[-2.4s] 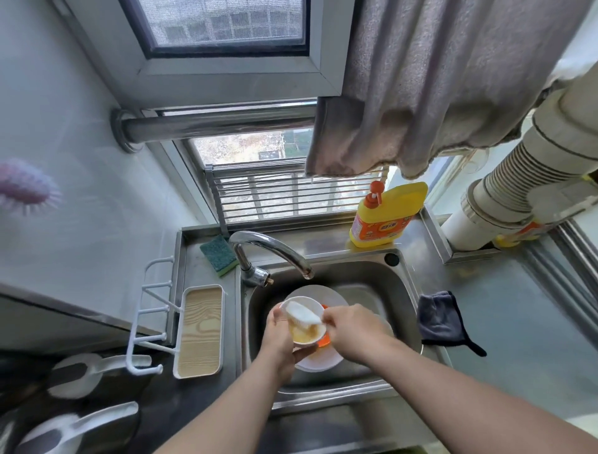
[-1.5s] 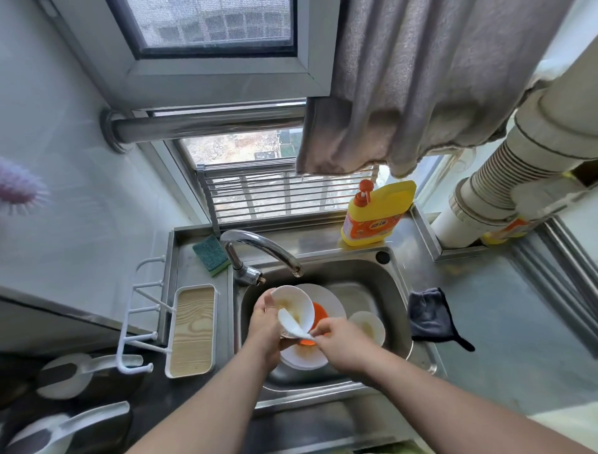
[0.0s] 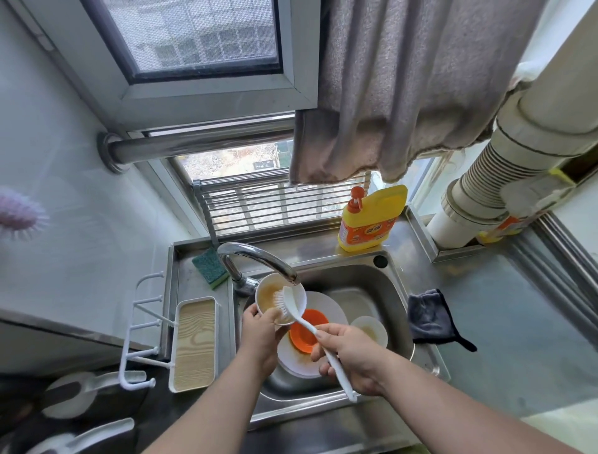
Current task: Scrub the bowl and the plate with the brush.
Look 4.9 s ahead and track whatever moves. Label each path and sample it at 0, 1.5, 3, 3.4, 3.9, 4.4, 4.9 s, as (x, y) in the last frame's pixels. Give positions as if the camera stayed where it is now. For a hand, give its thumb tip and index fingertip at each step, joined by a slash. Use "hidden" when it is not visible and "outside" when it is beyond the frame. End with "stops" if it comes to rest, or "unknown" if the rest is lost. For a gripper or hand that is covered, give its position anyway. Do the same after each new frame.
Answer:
white dish brush: (312, 330) (315, 321) (315, 326) (315, 325) (318, 316) (319, 319) (324, 322)
small white bowl: (279, 299) (292, 317) (292, 312) (291, 315) (299, 318) (298, 315) (306, 319)
left hand: (282, 311)/(271, 301) (289, 331)/(280, 292) (284, 333)/(278, 297) (286, 334)/(279, 298) (295, 331)/(290, 295) (296, 325)/(284, 295) (299, 304)/(298, 297)
right hand: (316, 334)/(309, 336) (337, 333)/(319, 322) (330, 335)/(319, 326) (332, 337)/(320, 328) (351, 329)/(324, 316) (344, 333)/(329, 320) (342, 329)/(337, 324)

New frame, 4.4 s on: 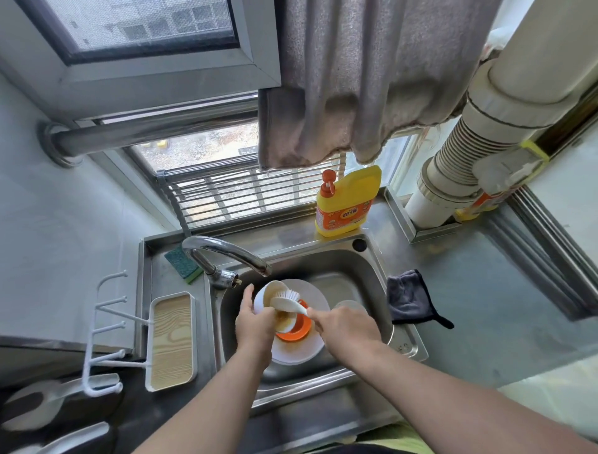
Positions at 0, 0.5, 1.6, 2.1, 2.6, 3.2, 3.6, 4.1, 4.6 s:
white dish brush: (295, 308) (300, 310) (306, 305) (301, 329) (302, 334) (303, 326) (301, 327) (362, 307) (362, 312)
small white bowl: (275, 305) (282, 309) (277, 301) (280, 304) (279, 311) (277, 311) (276, 309) (346, 316) (353, 315)
left hand: (272, 316)/(260, 286) (275, 294)/(273, 287) (286, 297)/(276, 279) (293, 304)/(270, 299) (296, 314)/(266, 311) (296, 301)/(262, 323) (285, 293)/(263, 317) (340, 326)/(331, 320) (334, 306)/(332, 307)
right hand: (320, 321)/(306, 308) (318, 317)/(314, 312) (325, 308)/(324, 307) (315, 328)/(309, 329) (311, 334)/(305, 333) (318, 331)/(315, 332) (314, 331)/(309, 330) (381, 316)/(370, 314) (379, 323)/(371, 325)

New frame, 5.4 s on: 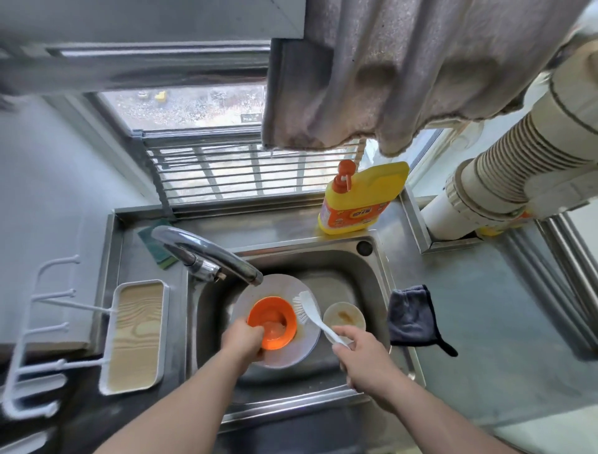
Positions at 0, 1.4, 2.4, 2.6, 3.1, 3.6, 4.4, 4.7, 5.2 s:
white dish brush: (320, 324) (297, 318) (274, 326) (292, 338) (273, 321) (296, 311) (298, 328) (281, 335) (297, 330)
small orange bowl: (272, 322) (274, 313) (277, 310) (269, 313) (273, 309) (278, 305) (272, 302) (264, 296) (268, 308)
left hand: (258, 330)/(257, 321) (243, 301)/(254, 297) (243, 299)/(257, 294) (242, 289)/(259, 288) (248, 297)/(259, 288) (253, 291)/(262, 284) (267, 305)/(266, 298) (263, 320)/(260, 301) (258, 323)/(258, 289)
right hand: (339, 345)/(327, 333) (319, 327)/(313, 328) (301, 336)/(297, 340) (316, 342)/(315, 352) (301, 327)/(292, 335) (316, 321)/(311, 317) (324, 337)/(314, 333) (304, 350)/(296, 350) (322, 342)/(312, 339)

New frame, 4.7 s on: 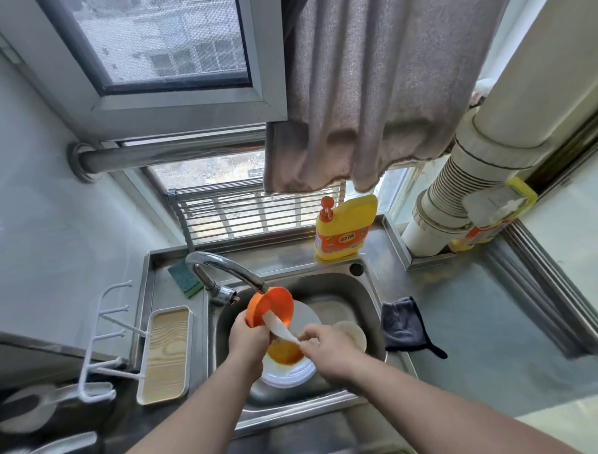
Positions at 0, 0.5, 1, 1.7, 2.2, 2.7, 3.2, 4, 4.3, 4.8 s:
white dish brush: (285, 333) (297, 330) (298, 326) (288, 346) (288, 341) (281, 333) (279, 330) (296, 331) (322, 342) (327, 335)
small orange bowl: (271, 310) (275, 318) (277, 329) (268, 325) (271, 325) (264, 324) (258, 324) (267, 319) (271, 332) (272, 327)
left hand: (271, 329)/(268, 314) (267, 331)/(266, 303) (268, 329)/(271, 308) (258, 323)/(256, 305) (258, 334)/(260, 306) (255, 328)/(254, 308) (250, 340)/(252, 307) (275, 337)/(260, 310) (285, 357)/(259, 335) (287, 352)/(260, 340)
right hand: (303, 344)/(298, 346) (318, 338)/(311, 338) (332, 333)/(307, 329) (304, 352)/(300, 354) (304, 346)/(298, 347) (301, 345)/(294, 345) (290, 338)/(290, 335) (317, 343)/(312, 338) (335, 352)/(330, 350) (339, 345)/(335, 347)

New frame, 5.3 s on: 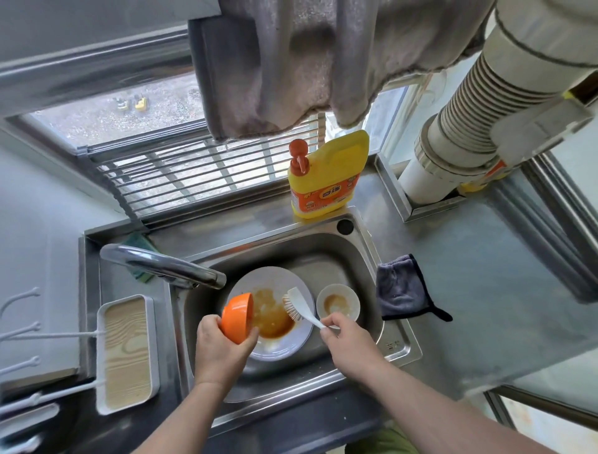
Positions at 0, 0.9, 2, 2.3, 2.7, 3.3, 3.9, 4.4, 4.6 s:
white dish brush: (310, 317) (340, 309) (313, 317) (258, 341) (258, 349) (290, 299) (250, 350) (237, 335) (288, 312)
small orange bowl: (237, 317) (336, 303) stops
white plate: (271, 314) (271, 314) (268, 311) (277, 323) (273, 323) (265, 322) (273, 323) (275, 326) (262, 330)
left hand: (258, 330)/(229, 327) (269, 291)/(267, 282) (218, 300)/(229, 294) (215, 310)/(238, 312) (214, 314)/(232, 314) (207, 315)/(222, 311) (214, 318)/(237, 316) (217, 332)/(236, 328) (208, 330)/(219, 325)
right hand: (324, 326)/(320, 326) (359, 329)/(347, 320) (336, 326)/(325, 320) (283, 348)/(274, 343) (277, 354)/(273, 346) (306, 307)/(305, 306) (271, 360)/(273, 355) (258, 343)/(258, 345) (307, 321)/(303, 325)

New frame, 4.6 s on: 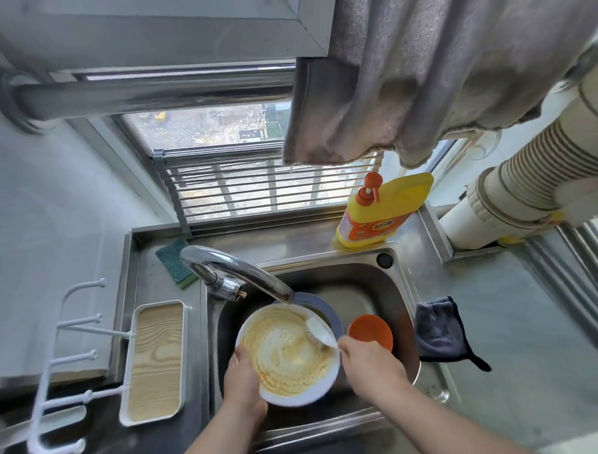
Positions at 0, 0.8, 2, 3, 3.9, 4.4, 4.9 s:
white dish brush: (328, 339) (301, 321) (336, 339) (320, 365) (311, 318) (298, 337) (302, 339)
white plate: (288, 355) (294, 355) (292, 353) (284, 332) (309, 357) (311, 345) (316, 351)
left hand: (240, 347)/(249, 343) (245, 344)/(259, 342) (250, 344)/(262, 339) (243, 330)/(253, 326) (271, 339)/(289, 340) (260, 334)/(293, 341) (265, 336)/(288, 338)
right hand: (348, 351)/(343, 355) (325, 334)/(315, 336) (354, 351)/(348, 352) (337, 380)/(337, 372) (332, 330)/(325, 331) (315, 347)/(307, 346) (322, 352)/(317, 347)

